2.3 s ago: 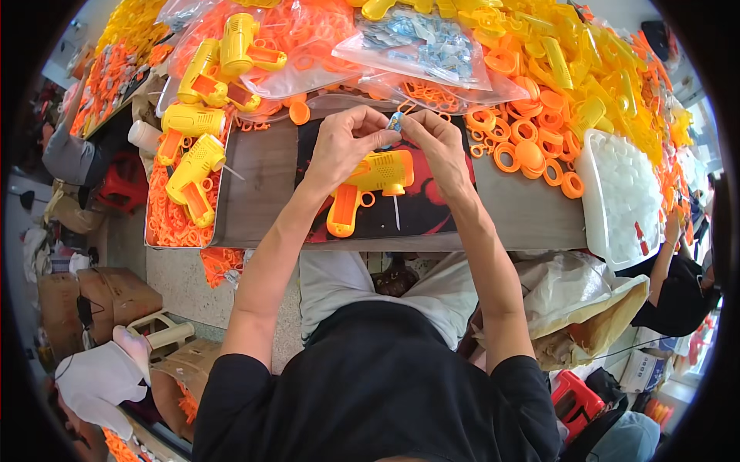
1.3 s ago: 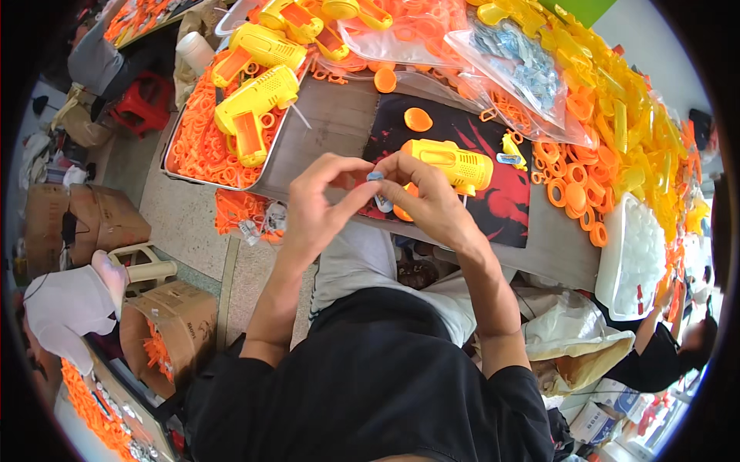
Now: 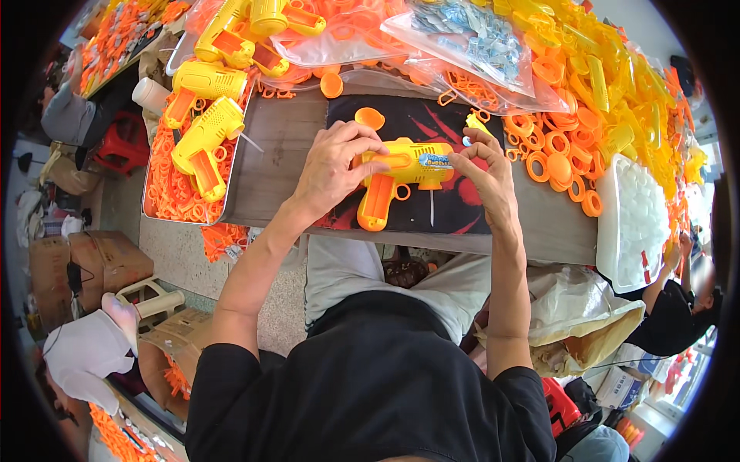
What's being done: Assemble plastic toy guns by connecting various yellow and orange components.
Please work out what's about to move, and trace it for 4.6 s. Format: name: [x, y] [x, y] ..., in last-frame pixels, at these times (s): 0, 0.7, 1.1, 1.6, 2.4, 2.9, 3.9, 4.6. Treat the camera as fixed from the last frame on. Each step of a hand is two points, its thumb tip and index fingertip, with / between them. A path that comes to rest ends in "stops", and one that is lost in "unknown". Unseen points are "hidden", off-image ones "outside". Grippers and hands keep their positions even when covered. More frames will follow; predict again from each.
yellow toy gun: [399, 169] [399, 173] [383, 175] [392, 172] [392, 171] [363, 169] [393, 170] [411, 164]
blue label sticker: [435, 161] [395, 161] [384, 163] [389, 161] [384, 165] hidden hidden hidden
left hand: [381, 165]/[380, 150] [382, 173]/[383, 156] [374, 174]/[383, 153] [373, 174]/[381, 154] [373, 185]/[385, 172] [372, 196]/[349, 128] [379, 141]/[382, 134] [404, 151]/[400, 124]
right hand: [452, 159]/[458, 164] [408, 159]/[425, 160] [405, 184]/[387, 166] [409, 151]/[412, 130] [396, 166]/[397, 146] [395, 151]/[385, 127] [407, 148]/[411, 143] [482, 137]/[490, 135]

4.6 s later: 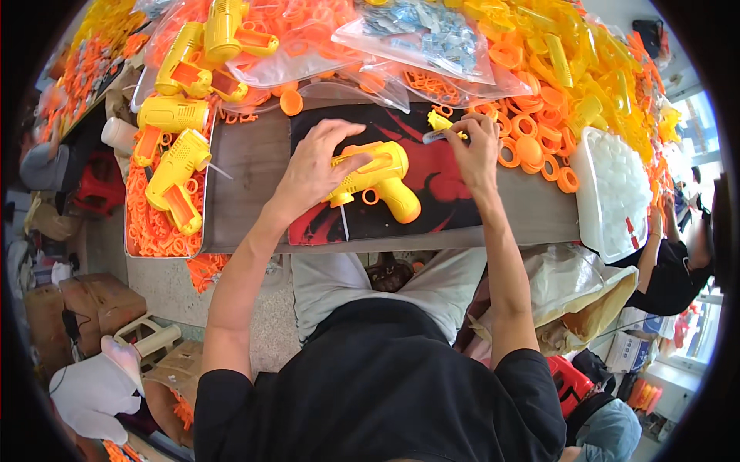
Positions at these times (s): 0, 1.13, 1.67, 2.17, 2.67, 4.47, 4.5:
yellow toy gun: [376, 171] [386, 189] [386, 189] [376, 172] [375, 173] [569, 336] [574, 322]
blue label sticker: [435, 136] [418, 144] [395, 160] [422, 158] [387, 159] [578, 330] [582, 316]
left hand: [367, 159]/[360, 132] [394, 146]/[400, 127] [380, 161]/[375, 144] [364, 177]/[361, 155] [362, 175]/[357, 159] [240, 163]/[243, 147] [238, 163]/[242, 147]
right hand: [445, 132]/[453, 129] [433, 139]/[419, 154] [412, 149]/[406, 156] [439, 149]/[444, 155] [404, 150]/[413, 158] [575, 338]/[596, 330] [576, 328]/[597, 322]

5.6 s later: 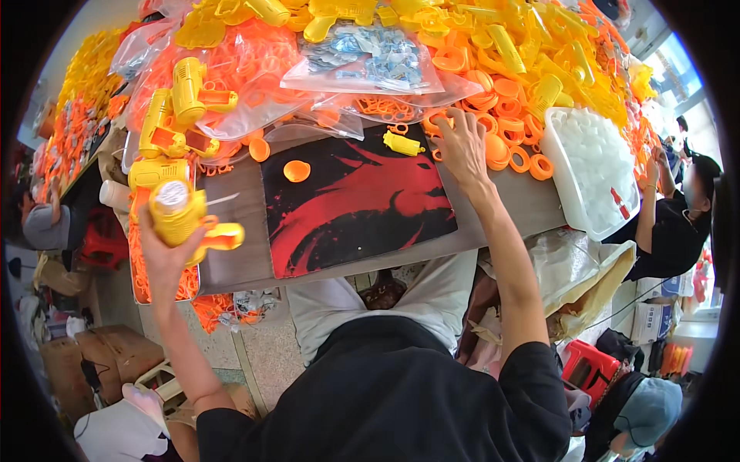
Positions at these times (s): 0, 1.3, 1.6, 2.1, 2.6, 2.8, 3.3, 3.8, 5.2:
yellow toy gun: [183, 216] [360, 194] [361, 187] [369, 221] [369, 217] [327, 217] [306, 210] [333, 165] [332, 193]
orange muzzle ring: hidden [389, 179] [386, 171] [397, 213] [395, 212] [326, 178] [272, 169] [313, 133] hidden
left hand: [197, 229]/[165, 196] [380, 218]/[367, 165] [380, 213]/[367, 163] [377, 241]/[398, 175] [377, 239]/[387, 180] [342, 237]/[326, 171] [263, 189]/[302, 164] [328, 155]/[316, 135] [346, 219]/[314, 179]
right hand: [442, 137]/[441, 125] [399, 202]/[380, 153] [393, 186]/[375, 148] [414, 181]/[394, 152] [373, 164]/[361, 172] [426, 123]/[429, 118] [447, 117]/[444, 109] [359, 192]/[359, 182] [442, 70]/[443, 63]

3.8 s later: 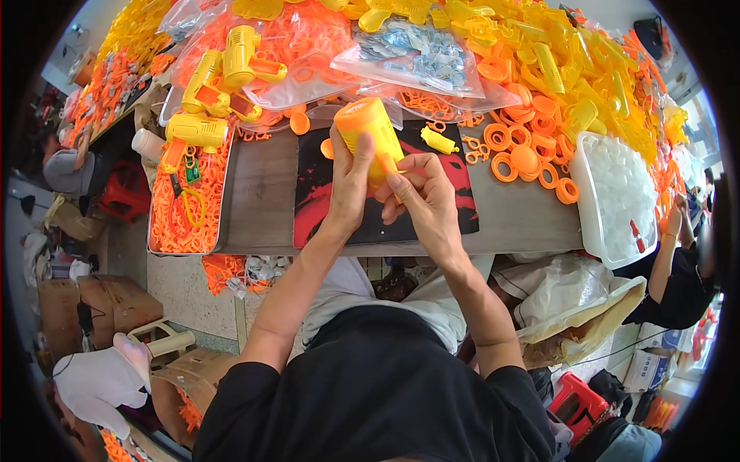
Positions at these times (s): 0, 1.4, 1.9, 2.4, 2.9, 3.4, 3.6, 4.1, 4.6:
yellow toy gun: [372, 147] [365, 175] [385, 194] [396, 213] [382, 207] [267, 207] [279, 190] [330, 201] [369, 238]
orange domed end cap: hidden hidden [405, 185] [417, 205] [401, 200] [251, 195] [264, 174] [318, 182] [396, 246]
small orange handle cap: hidden hidden hidden hidden hidden [318, 125] [322, 142] [390, 185] [418, 231]
left hand: [370, 135]/[360, 117] [375, 202]/[351, 158] [410, 218]/[393, 158] [409, 231]/[409, 175] [400, 233]/[388, 181] [282, 211]/[239, 190] [293, 191]/[251, 170] [341, 214]/[311, 167] [377, 260]/[382, 210]
right hand: [393, 176]/[394, 167] [488, 80]/[489, 73] [419, 161]/[406, 159] [415, 149]/[398, 155] [356, 167]/[361, 172] [320, 125]/[322, 120] [325, 139]/[319, 129] [355, 131]/[323, 157] [396, 191]/[400, 223]

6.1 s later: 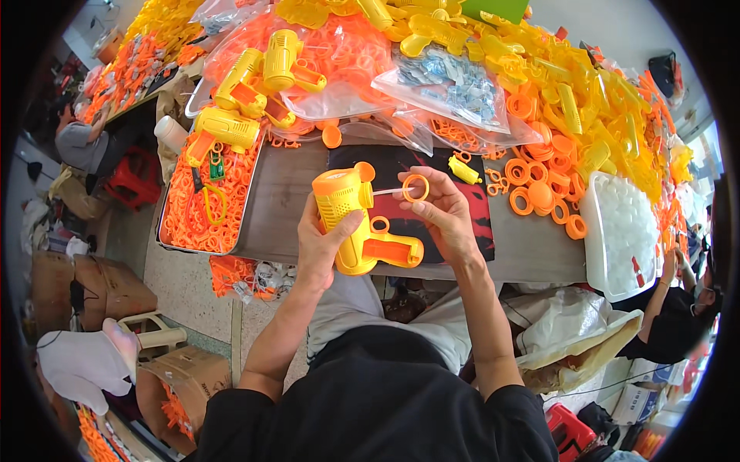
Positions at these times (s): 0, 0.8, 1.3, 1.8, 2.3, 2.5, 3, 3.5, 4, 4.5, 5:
yellow toy gun: [353, 223] [375, 209] [383, 208] [383, 205] [396, 215] [404, 213] [389, 218] [389, 218] [389, 218] [392, 219] [395, 215]
orange muzzle ring: [336, 181] [365, 177] [377, 174] [380, 176] [425, 210] [434, 210] stops
orange domed end cap: hidden hidden hidden hidden hidden hidden hidden [354, 219] [361, 215] [368, 212] [360, 210]
small orange handle cap: [416, 253] [409, 264] [415, 259] [401, 268] [362, 263] [367, 262] [363, 265] [363, 265] [363, 265] [383, 267] [374, 267]
small orange ring: [415, 187] [387, 193] [392, 180] [399, 175] [428, 224] [435, 225] [422, 220] stops
orange oval loop: hidden hidden hidden hidden hidden hidden [445, 135] [421, 162] [410, 170] [379, 168] [379, 168]
left hand: [361, 214]/[344, 187] [401, 209]/[359, 159] [401, 203]/[369, 162] [399, 199]/[370, 163] [422, 242]/[441, 184] [410, 237]/[425, 185] [424, 148]/[416, 134] [415, 153]/[412, 151] [392, 170]/[396, 158] [382, 223]/[378, 196] [371, 208]/[371, 199]
right hand: [411, 205]/[409, 169] [389, 216]/[392, 187] [405, 197]/[402, 177] [402, 201]/[394, 181] [471, 158]/[466, 157] [455, 135]/[458, 134] [456, 151]/[455, 145] [430, 154]/[433, 152] [415, 164]/[406, 168] [393, 201]/[398, 197] [428, 214]/[439, 195]

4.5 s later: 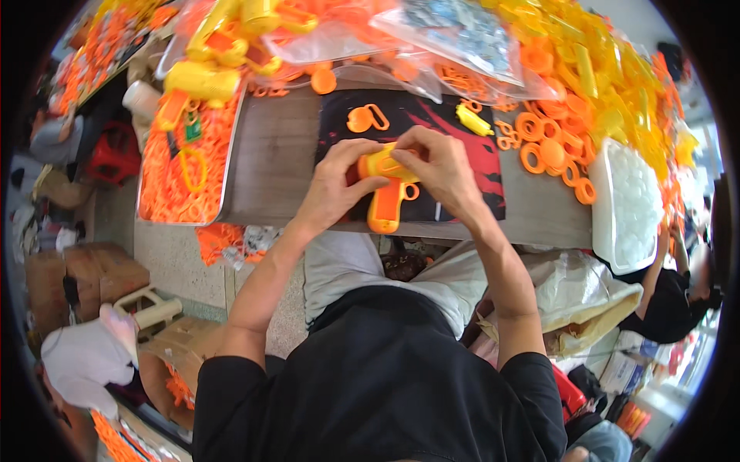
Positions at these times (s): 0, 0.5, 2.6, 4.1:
yellow toy gun: [391, 173] [394, 169] [415, 153] [415, 156]
orange muzzle ring: [437, 163] [439, 162] [461, 151] [462, 152]
orange domed end cap: [363, 166] [353, 164] [377, 146] hidden
small orange handle cap: [383, 228] [373, 228] [382, 202] [381, 203]
left hand: [380, 179]/[375, 148] [367, 162]/[366, 152] [330, 170]/[335, 163] [394, 151]/[397, 133]
right hand: [393, 154]/[397, 149] [432, 167]/[444, 147] [437, 42]/[442, 35] [460, 142]/[464, 148]

